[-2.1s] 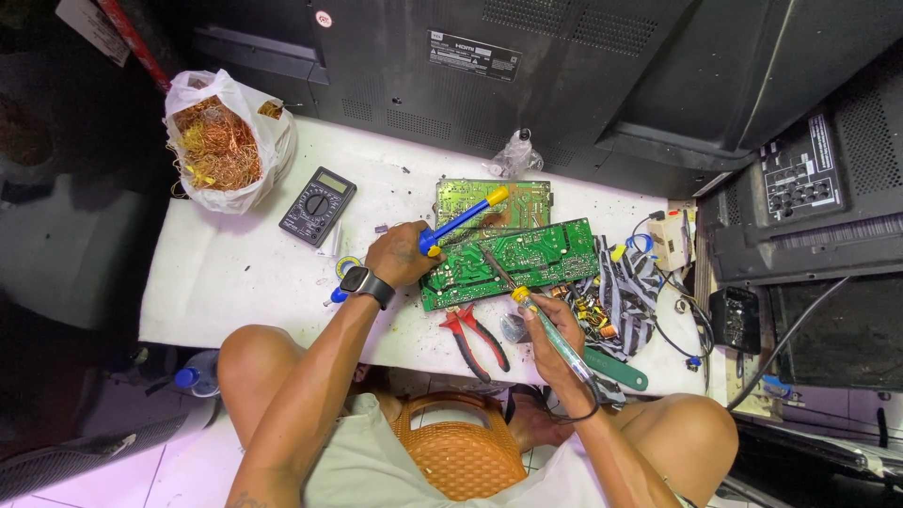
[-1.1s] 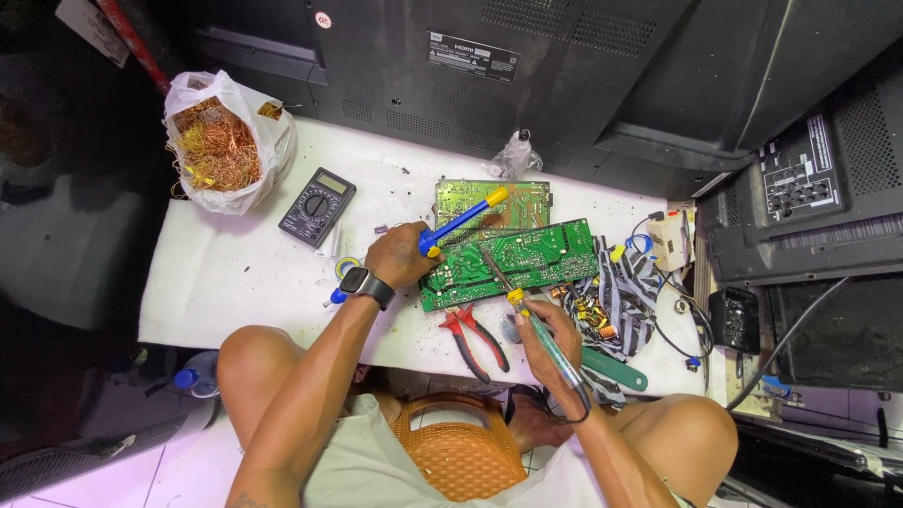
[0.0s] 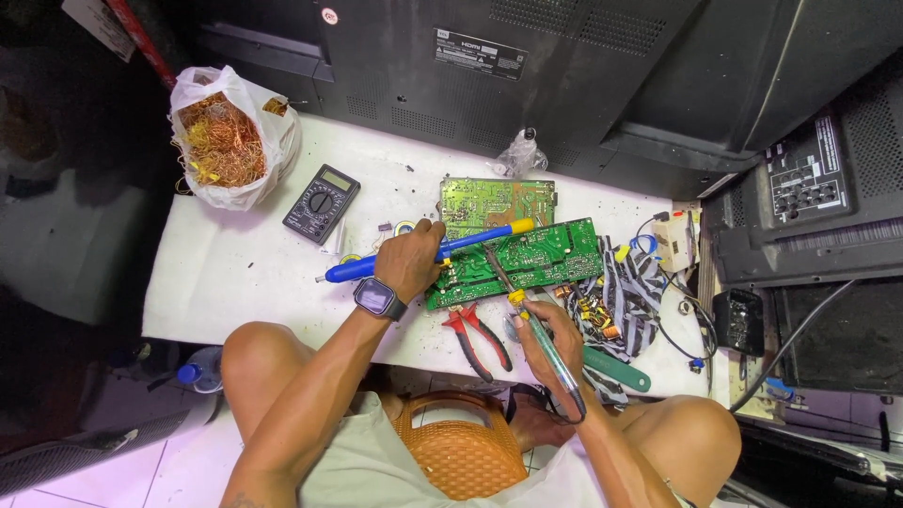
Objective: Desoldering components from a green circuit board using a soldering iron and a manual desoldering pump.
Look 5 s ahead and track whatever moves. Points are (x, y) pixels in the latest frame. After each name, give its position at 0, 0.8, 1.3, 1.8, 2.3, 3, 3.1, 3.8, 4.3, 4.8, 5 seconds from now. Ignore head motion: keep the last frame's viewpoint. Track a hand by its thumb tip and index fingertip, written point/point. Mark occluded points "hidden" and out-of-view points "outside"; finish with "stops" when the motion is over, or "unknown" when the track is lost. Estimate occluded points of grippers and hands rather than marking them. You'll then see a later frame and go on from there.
blue and yellow desoldering pump: (433, 250) (419, 238) (417, 220) (416, 220) (421, 240) (415, 222) (426, 227) (493, 345) (492, 341) (434, 211) (404, 215)
soldering iron with green handle: (536, 326) (534, 328) (535, 327) (544, 322) (540, 324) (555, 321) (581, 311) (615, 320) (630, 329) (546, 336) (540, 337)
left hand: (432, 264)/(435, 243) (422, 254)/(420, 233) (416, 245)/(412, 216) (419, 244)/(414, 212) (439, 262)/(423, 237) (421, 243)/(413, 217) (430, 248)/(430, 219) (489, 347)/(503, 332) (490, 354)/(507, 324) (455, 215)/(444, 185) (418, 222)/(407, 188)
right hand: (519, 319)/(527, 305) (517, 322)/(522, 309) (518, 322)/(523, 309) (528, 310)/(532, 296) (523, 315)/(529, 300) (539, 314)/(544, 300) (569, 301)/(578, 289) (619, 316)/(615, 299) (636, 325)/(629, 306) (524, 327)/(529, 313) (522, 328)/(527, 314)

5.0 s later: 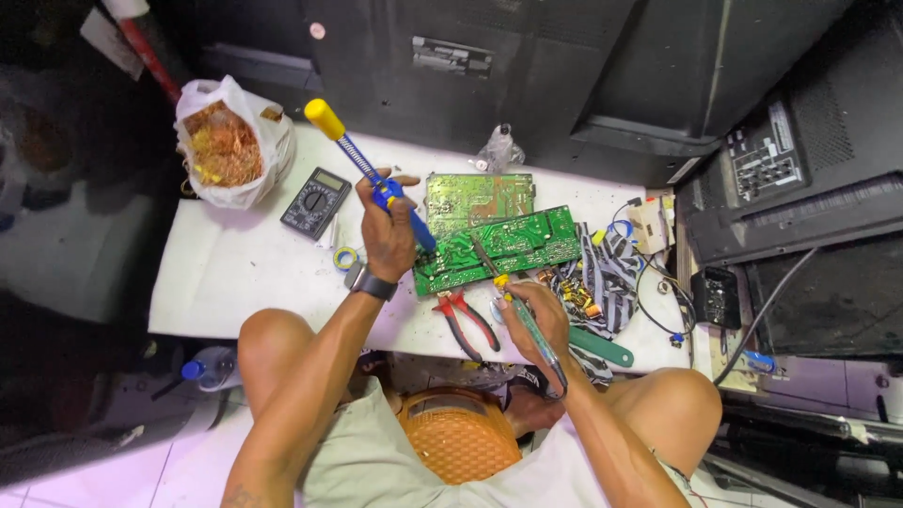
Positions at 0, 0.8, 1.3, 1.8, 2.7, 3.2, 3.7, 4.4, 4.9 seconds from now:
blue and yellow desoldering pump: (387, 195) (407, 193) stops
soldering iron with green handle: (519, 308) (510, 305) (511, 304) (511, 303) (509, 304) (510, 305) (510, 305) (513, 302) (530, 292)
left hand: (398, 198)/(390, 172) (422, 198)/(409, 172) stops
right hand: (503, 300)/(507, 288) (496, 303)/(499, 291) (497, 303)/(498, 290) (495, 302)/(498, 289) (495, 303)/(497, 290) (497, 304)/(498, 291) (496, 304)/(498, 291) (500, 299)/(504, 284) (511, 282)/(513, 271)

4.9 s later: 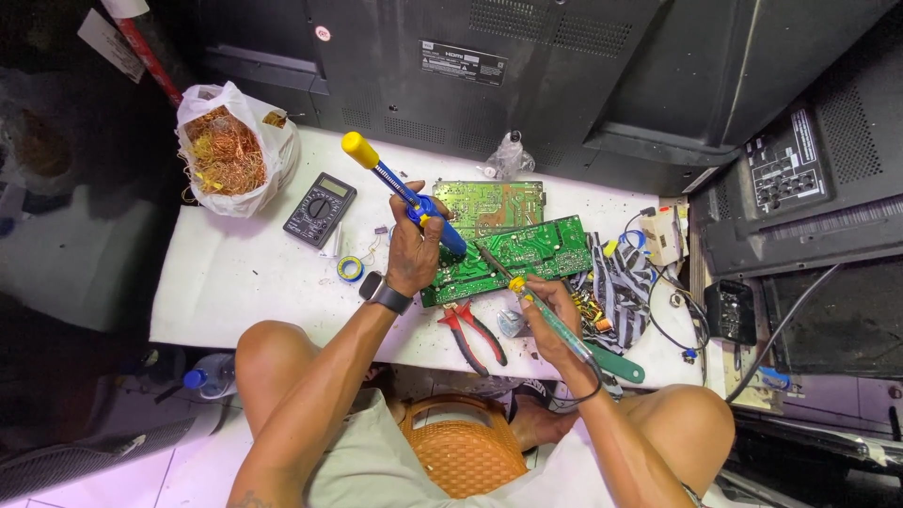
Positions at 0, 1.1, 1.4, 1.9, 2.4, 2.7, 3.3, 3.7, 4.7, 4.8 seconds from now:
blue and yellow desoldering pump: (419, 209) (418, 209) (419, 209) (419, 208) (420, 209) (420, 209) (420, 208) (414, 209) (438, 184) (442, 183)
left hand: (437, 216)/(422, 187) (436, 217)/(421, 186) (436, 216)/(422, 186) (436, 214)/(421, 186) (437, 216)/(422, 186) (437, 215)/(422, 185) (436, 215)/(421, 185) (428, 213)/(414, 183) (454, 191)/(441, 161) (458, 191)/(445, 161)

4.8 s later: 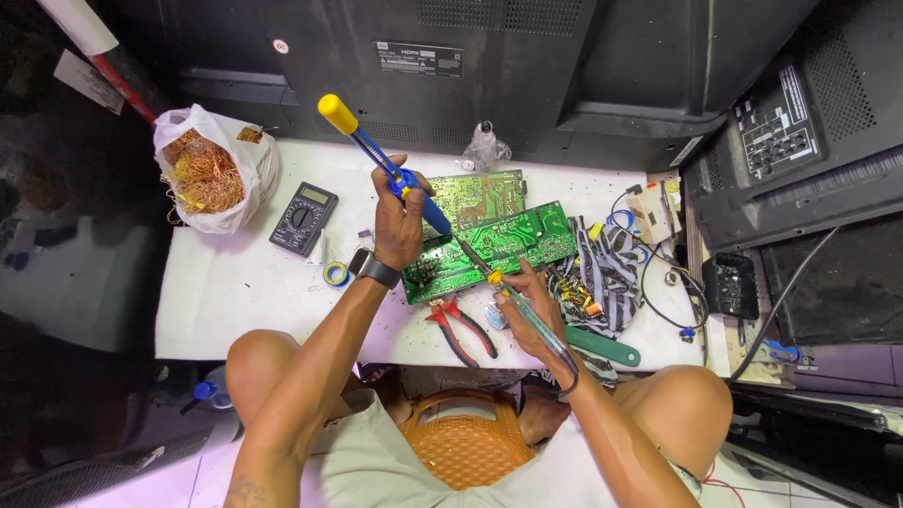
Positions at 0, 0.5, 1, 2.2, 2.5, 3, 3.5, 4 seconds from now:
blue and yellow desoldering pump: (402, 183) (413, 181) (415, 179) (410, 177) (414, 176) (434, 204) (394, 223) (459, 310)
soldering iron with green handle: (521, 303) (520, 303) (520, 303) (519, 304) (519, 304) (543, 305) (542, 290) (568, 275)
left hand: (417, 190)/(404, 160) (428, 190)/(416, 159) (430, 189)/(420, 159) (424, 184)/(415, 155) (428, 185)/(418, 157) (453, 221)/(439, 187) (418, 240)/(406, 214) (447, 308)/(471, 290)
right hand: (498, 300)/(504, 286) (498, 300)/(505, 285) (499, 300)/(504, 285) (498, 301)/(504, 285) (499, 301)/(505, 285) (519, 298)/(524, 287) (525, 279)/(533, 265) (566, 272)/(565, 256)

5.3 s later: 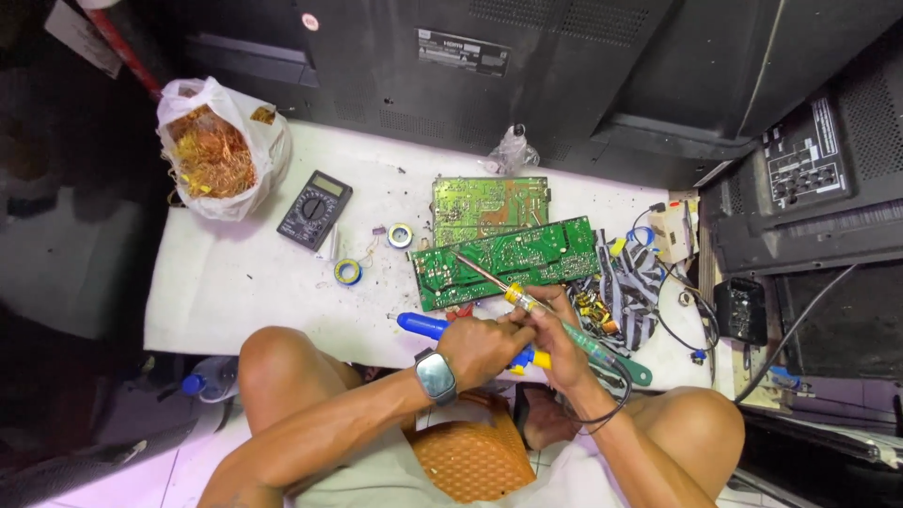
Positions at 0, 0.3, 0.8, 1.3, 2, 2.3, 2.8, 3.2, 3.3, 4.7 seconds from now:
blue and yellow desoldering pump: (483, 343) (472, 301) (427, 249) stops
soldering iron with green handle: (543, 313) (613, 286) (596, 313) (565, 326) (545, 326) (542, 328) stops
left hand: (506, 341)/(517, 339) (463, 315)/(476, 287) (447, 279)/(431, 250) stops
right hand: (537, 315)/(529, 297) (616, 284)/(609, 264) (590, 308)/(590, 291) (551, 320)/(555, 303) (530, 323)/(534, 303) (524, 327)/(527, 306) stops

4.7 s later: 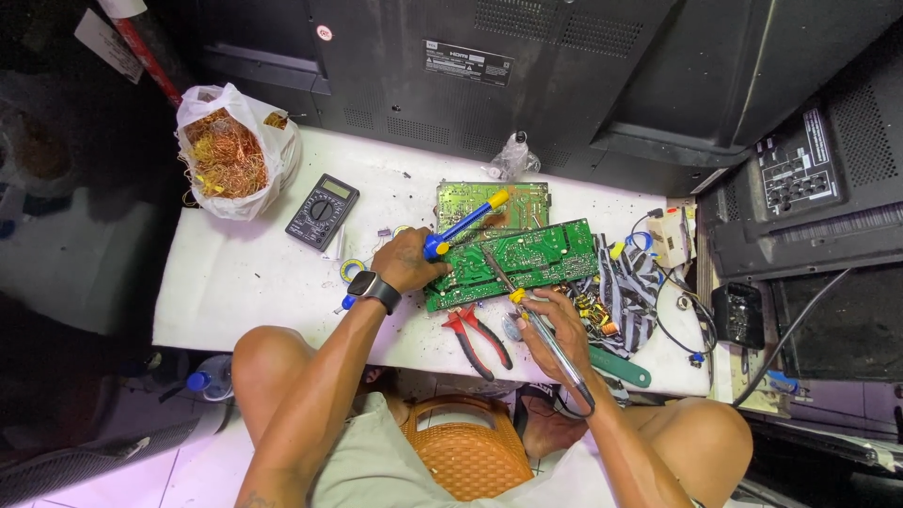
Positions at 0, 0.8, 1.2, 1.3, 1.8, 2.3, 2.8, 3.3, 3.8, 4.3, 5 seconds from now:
soldering iron with green handle: (538, 323) (544, 314) (557, 294) stops
right hand: (522, 323)/(525, 304) (525, 313)/(530, 294) (538, 292)/(541, 276) (537, 292)/(542, 278) (536, 293)/(541, 280) (536, 295)/(542, 282) (536, 295)/(542, 281) (535, 295)/(541, 282) (537, 290)/(543, 280) stops

